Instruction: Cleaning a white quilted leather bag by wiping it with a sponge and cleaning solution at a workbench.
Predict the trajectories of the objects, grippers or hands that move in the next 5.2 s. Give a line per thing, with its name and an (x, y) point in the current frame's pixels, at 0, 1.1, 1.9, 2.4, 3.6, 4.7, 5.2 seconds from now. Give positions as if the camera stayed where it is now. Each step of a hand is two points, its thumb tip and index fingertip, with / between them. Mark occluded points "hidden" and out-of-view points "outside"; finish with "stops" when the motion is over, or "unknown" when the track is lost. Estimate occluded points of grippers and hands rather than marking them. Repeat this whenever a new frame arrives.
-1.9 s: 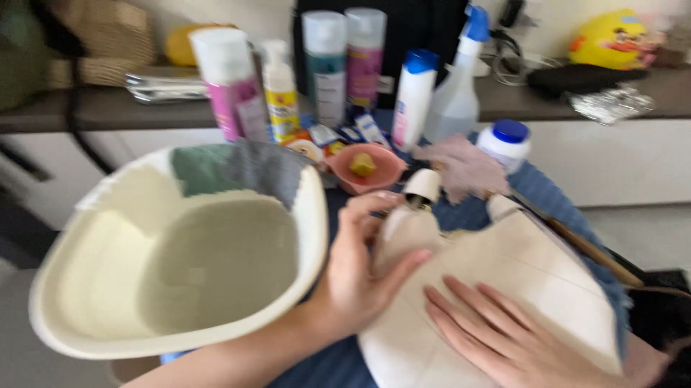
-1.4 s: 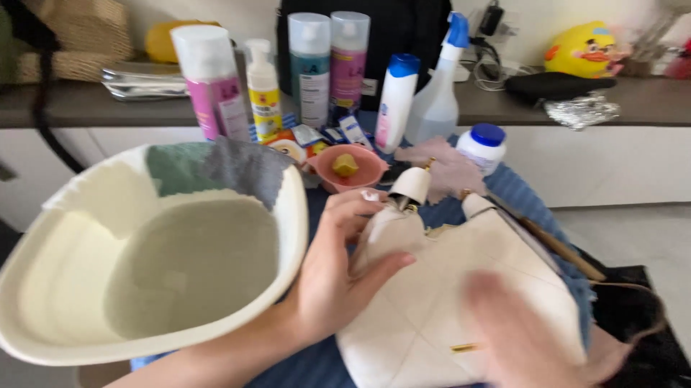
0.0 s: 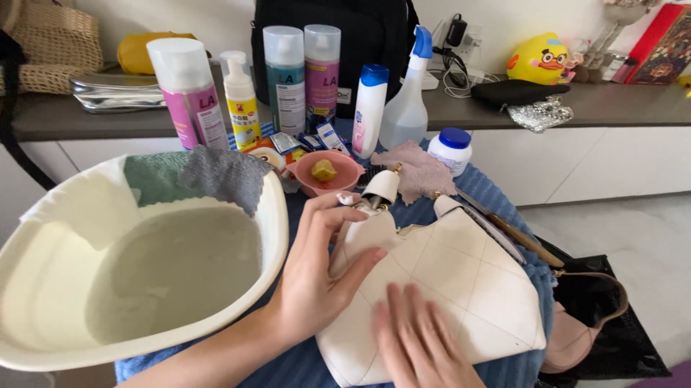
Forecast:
left hand: (378, 252)/(360, 217) (375, 247)/(360, 218) (375, 248)/(361, 219) (378, 255)/(382, 232) (377, 258)/(367, 225) (377, 259)/(360, 217) (376, 258)/(358, 215)
right hand: (379, 351)/(380, 302) (465, 320)/(466, 265) (467, 336)/(478, 269) (428, 266)/(416, 230) (442, 240)/(390, 222) (400, 258)/(390, 211) (382, 265)/(376, 220)

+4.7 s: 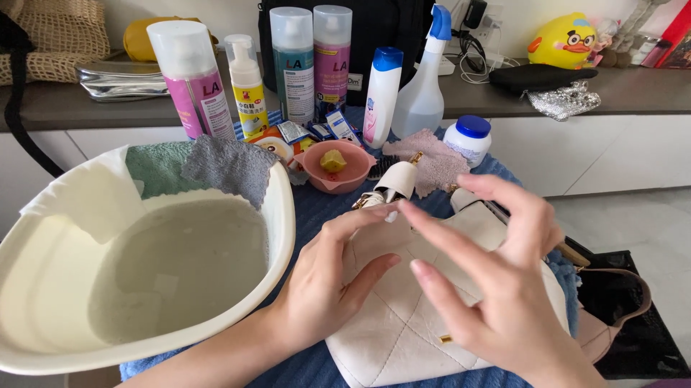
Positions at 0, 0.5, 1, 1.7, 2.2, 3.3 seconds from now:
right hand: (419, 261)/(409, 209) (400, 267)/(393, 218) (417, 261)/(415, 197) (510, 359)/(489, 292) (483, 339)/(479, 268) (520, 347)/(516, 277)

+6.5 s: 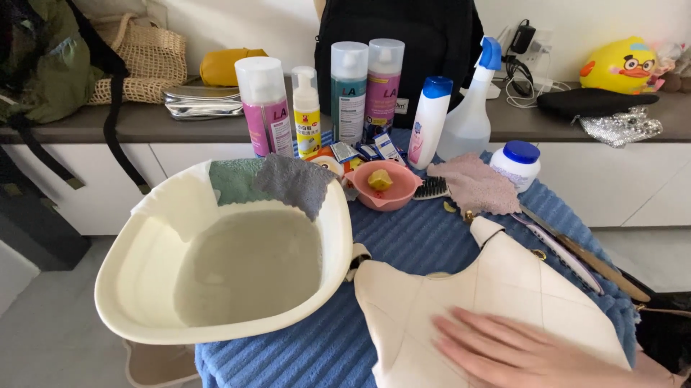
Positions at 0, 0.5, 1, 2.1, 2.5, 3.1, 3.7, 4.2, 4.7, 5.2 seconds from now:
white quilted leather bag: (480, 329) (480, 329) (457, 323) (464, 302) (465, 298) (466, 297) (464, 307) stops
right hand: outside/(434, 344) (471, 374)/(437, 297) (541, 354)/(535, 283) (483, 251)/(473, 215) (537, 293)/(497, 285) (524, 330)/(474, 303) (532, 364)/(503, 288) outside/(458, 369) outside/(487, 343) outside/(464, 316)

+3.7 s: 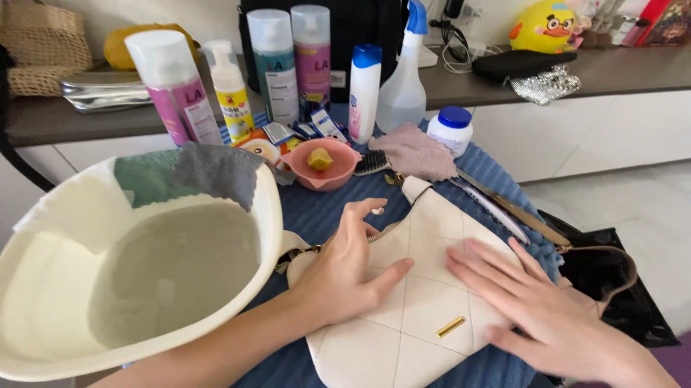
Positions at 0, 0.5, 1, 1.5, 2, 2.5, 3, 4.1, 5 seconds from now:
white quilted leather bag: (410, 287) (411, 291) (412, 294) (408, 293) (406, 293) (397, 290) (377, 294) (387, 285) (390, 279)
left hand: (409, 266)/(381, 206) (405, 259)/(383, 212) (404, 259)/(381, 212) (399, 255)/(379, 212) (395, 253)/(377, 208) (369, 228)/(355, 182) (365, 268)/(356, 224) (383, 287)/(364, 221) (362, 247)/(354, 216)
right hand: (476, 331)/(445, 261) outside/(406, 350) outside/(435, 317) outside/(409, 296) outside/(413, 306) (426, 305)/(428, 299) (377, 301)/(372, 266) (415, 277)/(398, 256) outside/(358, 335)

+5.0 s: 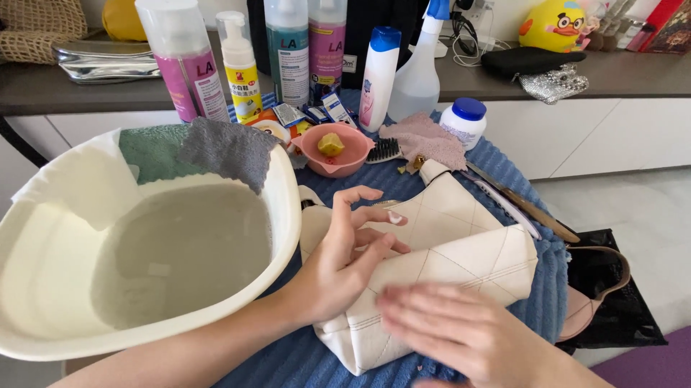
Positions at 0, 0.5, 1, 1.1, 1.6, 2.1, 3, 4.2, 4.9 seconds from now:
white quilted leather bag: (416, 269) (414, 265) (409, 277) (408, 278) (409, 278) (425, 261) (429, 255) (424, 260) (425, 261)
left hand: (388, 236)/(379, 203) (382, 228)/(374, 199) (387, 236)/(387, 200) (386, 234)/(393, 200) (385, 237)/(394, 205) (390, 229)/(397, 205) (408, 250)/(399, 210) (405, 251)/(397, 213) (411, 256)/(403, 216)
right hand: outside/(380, 325) (394, 360)/(358, 309) outside/(348, 349) outside/(346, 354) outside/(347, 354) (403, 326)/(364, 325) (413, 339)/(395, 289) (457, 323)/(454, 243) (446, 259)/(426, 226)

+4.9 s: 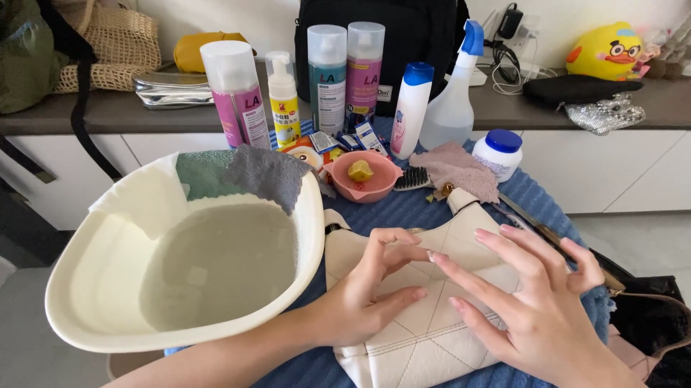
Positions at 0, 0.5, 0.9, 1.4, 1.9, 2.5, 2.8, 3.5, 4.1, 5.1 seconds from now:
right hand: (458, 296)/(439, 261) (491, 339)/(469, 305) (473, 381)/(452, 322) (480, 348)/(500, 277) (464, 363)/(458, 291) (481, 335)/(483, 274) (423, 362)/(412, 315) outside/(424, 330) outside/(485, 312) outside/(460, 306)

